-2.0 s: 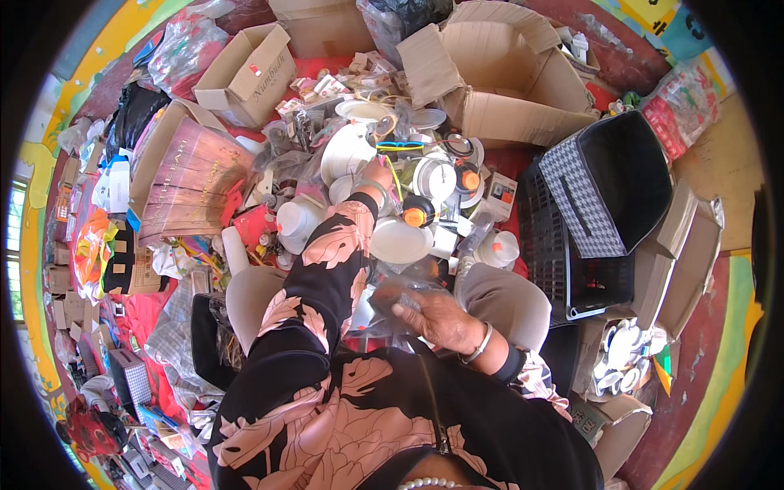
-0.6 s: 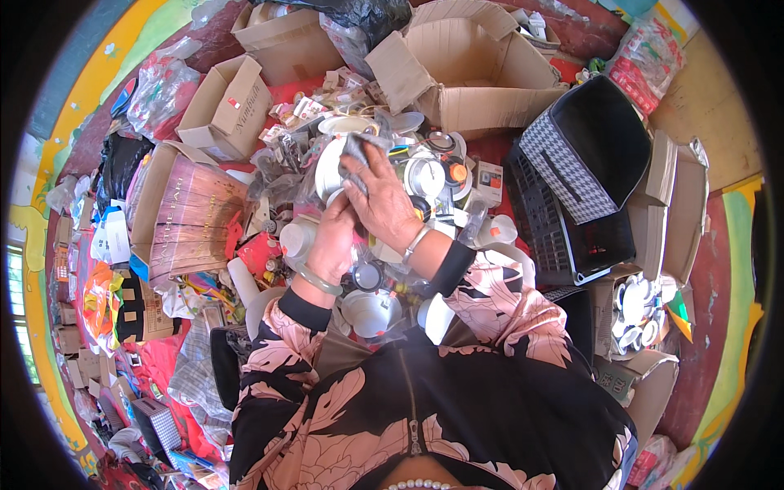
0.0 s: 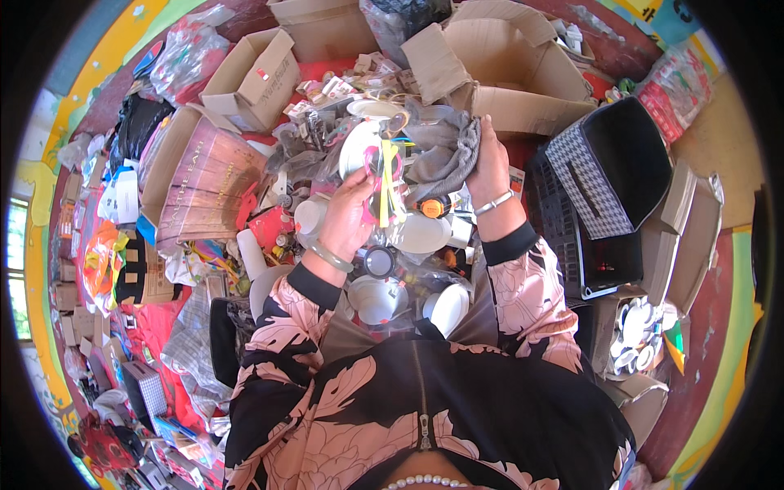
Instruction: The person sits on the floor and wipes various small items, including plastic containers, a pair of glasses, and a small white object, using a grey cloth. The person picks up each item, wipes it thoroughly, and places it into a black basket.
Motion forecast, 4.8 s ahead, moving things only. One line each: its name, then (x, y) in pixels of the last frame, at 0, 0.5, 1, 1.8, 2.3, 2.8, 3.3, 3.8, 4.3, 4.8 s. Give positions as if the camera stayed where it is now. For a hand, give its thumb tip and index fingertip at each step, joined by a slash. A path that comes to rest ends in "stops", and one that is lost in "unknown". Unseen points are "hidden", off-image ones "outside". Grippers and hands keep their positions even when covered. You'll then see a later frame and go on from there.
grey cloth: (441, 149) (381, 232) (380, 196) (429, 151) (358, 185) (406, 223) (397, 234) (413, 258) (457, 261) (471, 261)
pink sunglasses with yellow-green arms: (385, 178) (345, 162) (338, 160) (404, 196) (341, 156) (299, 149) (366, 165) (195, 255) (264, 368) (325, 364)
left hand: (374, 178)/(388, 163) (338, 158)/(347, 147) (326, 155)/(345, 144) (391, 179)/(407, 178) (335, 165)/(351, 162) (282, 145)/(299, 134) (355, 167)/(368, 157) (191, 264)/(188, 250) (262, 375)/(259, 368) (328, 373)/(325, 366)
right hand: (489, 115)/(464, 117) (370, 194)/(372, 183) (375, 206)/(379, 181) (436, 129)/(441, 132) (360, 223)/(343, 188) (433, 162)/(404, 176) (383, 181)/(386, 180) (399, 214)/(396, 220) (445, 226)/(444, 229) (461, 226)/(457, 234)

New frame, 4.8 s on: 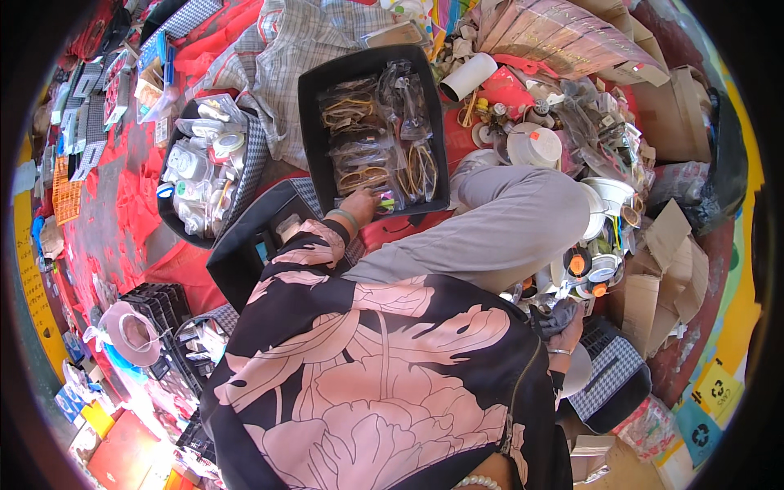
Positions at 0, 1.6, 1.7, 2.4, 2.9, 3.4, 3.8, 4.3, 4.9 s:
grey cloth: (554, 317) (599, 317) (581, 314) (587, 328) (605, 338) (671, 323) (664, 290) (657, 262) (651, 301)
blue sunglasses with yellow arms: (617, 229) (617, 229) (617, 229) (617, 229) (666, 256) (665, 284) (623, 277) (625, 254) (666, 234)
yellow-framed sunglasses: (649, 234) (649, 234) (649, 234) (646, 255) (644, 271) (638, 314) (602, 307) (626, 294) (653, 277)
left hand: (375, 207)/(379, 200) (640, 201)/(642, 192) (632, 223)/(641, 210) (610, 214)/(611, 213) (660, 252)/(657, 253) (664, 275)/(658, 297) (639, 264)/(631, 281) (641, 248)/(642, 259) (665, 231)/(664, 244)
right hand: (582, 303)/(571, 298) (609, 338)/(607, 316) (600, 328)/(593, 311) (596, 344)/(590, 323) (616, 362)/(615, 335) (662, 339)/(666, 318) (656, 288)/(661, 283) (629, 275)/(646, 268) (664, 328)/(658, 301)

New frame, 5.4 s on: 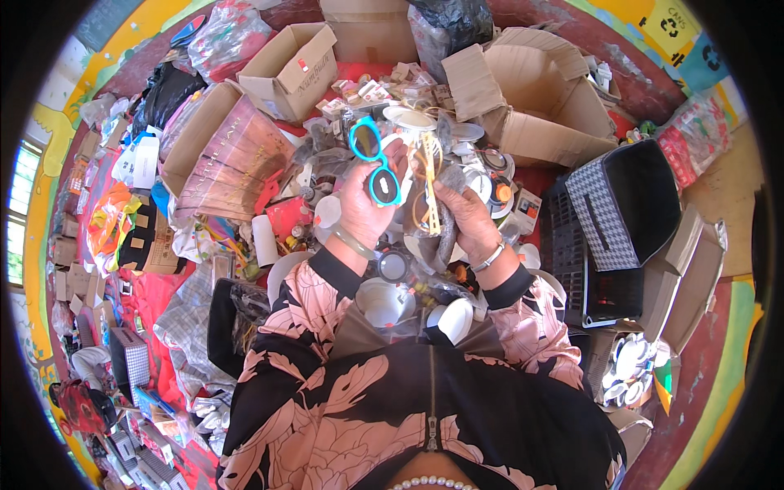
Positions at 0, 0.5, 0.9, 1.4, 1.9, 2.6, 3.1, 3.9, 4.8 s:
grey cloth: (443, 214) (439, 195) (436, 160) (456, 194) (467, 156) (424, 221) (452, 205) (463, 196) (486, 180)
blue sunglasses with yellow arms: (375, 163) (403, 195) (391, 191) (432, 202) (399, 185) (343, 165) (402, 183) (402, 187) (437, 196)
yellow-framed sunglasses: (426, 184) (418, 185) (402, 191) (428, 254) (421, 197) (367, 168) (440, 159) (421, 170) (452, 197)
left hand: (372, 159)/(391, 151) (412, 174)/(419, 171) (398, 175)/(412, 171) (437, 228)/(449, 212) (414, 187)/(431, 187) (360, 162)/(364, 156) (422, 182)/(426, 176) (419, 176)/(420, 161) (451, 219)/(452, 205)
right hand: (438, 182)/(431, 182) (429, 191)/(438, 187) (420, 227)/(427, 192) (460, 177)/(447, 180) (483, 162)/(456, 184) (437, 208)/(428, 210) (456, 178)/(455, 173) (491, 161)/(466, 167) (481, 165)/(480, 168)

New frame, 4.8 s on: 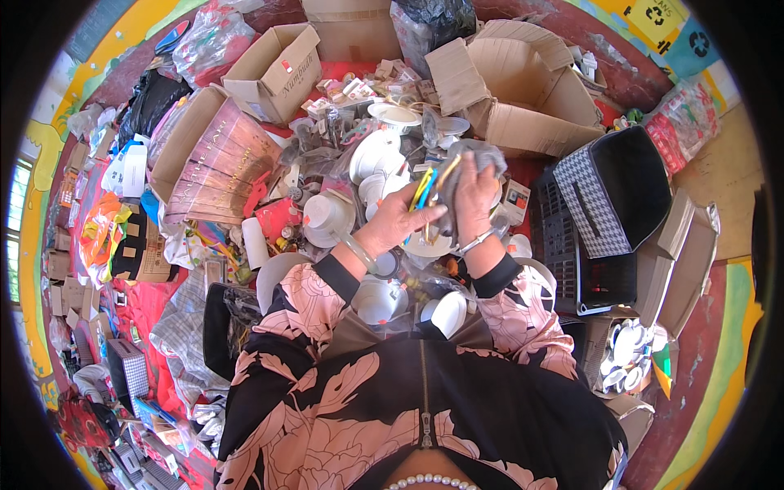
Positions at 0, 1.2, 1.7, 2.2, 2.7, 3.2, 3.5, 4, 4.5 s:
grey cloth: (472, 171) (439, 171) (464, 182) (441, 204) (428, 180) (419, 214) (429, 203) (424, 251) (431, 159)
blue sunglasses with yellow arms: (424, 190) (403, 176) (414, 201) (398, 187) (380, 180) (362, 175) (375, 178) (380, 181) (363, 179)
yellow-framed sunglasses: (439, 190) (419, 161) (435, 213) (425, 192) (411, 205) (391, 176) (401, 182) (410, 181) (383, 166)
left hand: (439, 212)/(439, 197) (416, 189)/(416, 168) (429, 214)/(437, 207) (419, 187)/(422, 175) (404, 171)/(396, 159) (380, 156)/(381, 149) (392, 160)/(390, 151) (396, 166)/(404, 154) (381, 156)/(380, 152)
right hand: (467, 156)/(466, 160) (416, 193)/(427, 171) (487, 144)/(470, 152) (435, 178)/(435, 177) (414, 188)/(428, 187) (409, 201)/(419, 204) (419, 194)/(430, 200) (417, 200)/(409, 206) (411, 209)/(419, 192)

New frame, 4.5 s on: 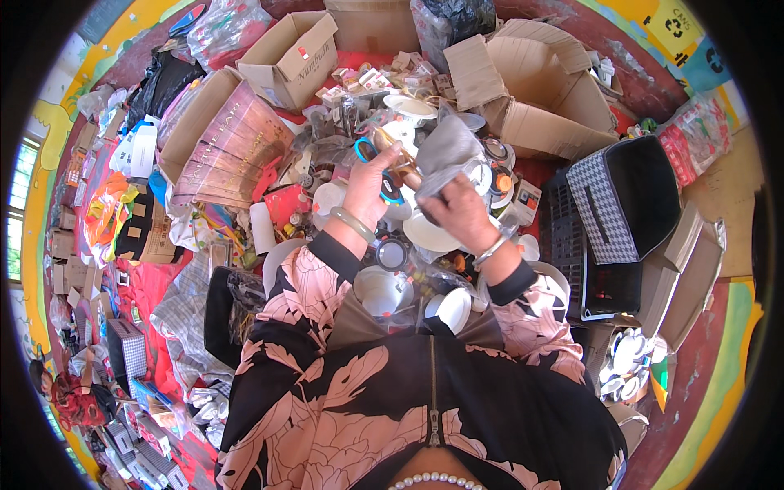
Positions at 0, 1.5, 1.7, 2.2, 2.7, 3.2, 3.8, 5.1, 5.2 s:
grey cloth: (447, 153) (483, 238) (490, 246) (482, 249) (483, 253) (472, 253) (525, 223) (512, 226) (498, 214)
blue sunglasses with yellow arms: (377, 169) (269, 327) (286, 331) (276, 334) (269, 329) (272, 332) hidden hidden hidden
yellow-framed sunglasses: (398, 157) (255, 334) (261, 338) (247, 332) (247, 332) (247, 332) hidden hidden hidden
mirrored sunglasses in a clear plastic bag: hidden hidden hidden hidden hidden hidden hidden (371, 161) (394, 154)
left hand: (397, 146)/(396, 143) (278, 338)/(267, 331) (291, 341)/(281, 333) (285, 342)/(276, 337) (266, 339)/(262, 329) (271, 341)/(271, 338) (303, 172)/(305, 167) (357, 159)/(370, 142) (378, 148)/(396, 133)
right hand: (424, 202)/(433, 186) (491, 199)/(494, 206) (495, 209)/(498, 214) (487, 212)/(492, 220) (488, 216)/(491, 221) (483, 215)/(481, 215) (560, 223)/(539, 184) (496, 238)/(504, 183) (472, 226)/(477, 193)

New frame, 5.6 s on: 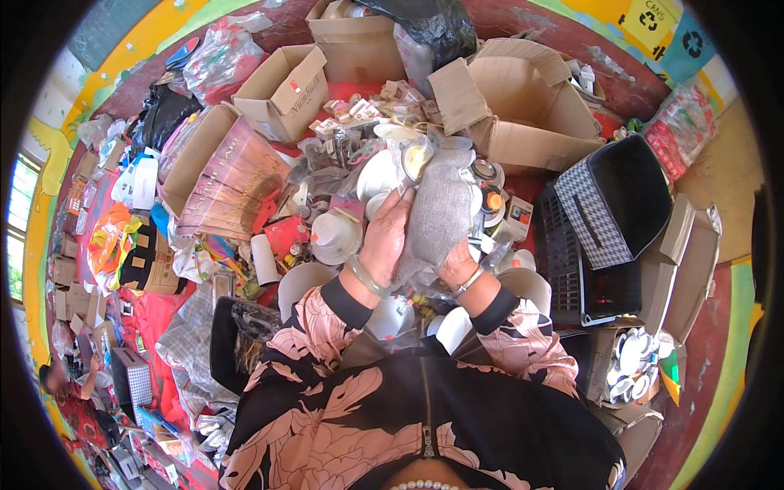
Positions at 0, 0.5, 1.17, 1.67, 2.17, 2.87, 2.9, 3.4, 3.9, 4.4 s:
grey cloth: (441, 211) (473, 192) (436, 202) (461, 189) (387, 246) (474, 188) (470, 193) (468, 179) (476, 185) (421, 216)
mirrored sunglasses in a clear plastic bag: (414, 165) (447, 193) (416, 165) (429, 187) (347, 166) (442, 197) (439, 201) (425, 200) (421, 208) (405, 181)
left hand: (405, 195)/(419, 184) (431, 217)/(443, 208) (406, 193)/(417, 180) (423, 204)/(435, 199) (339, 165)/(350, 155) (438, 205)/(434, 184) (439, 206)/(435, 187) (434, 213)/(438, 197) (406, 185)/(430, 204) (394, 178)/(403, 177)
right hand: (410, 220)/(413, 199) (489, 165)/(468, 154) (409, 213)/(415, 186) (459, 178)/(442, 172) (384, 264)/(376, 240) (474, 172)/(466, 166) (473, 173)/(464, 167) (451, 184)/(450, 168) (498, 166)/(475, 158) (414, 208)/(406, 200)

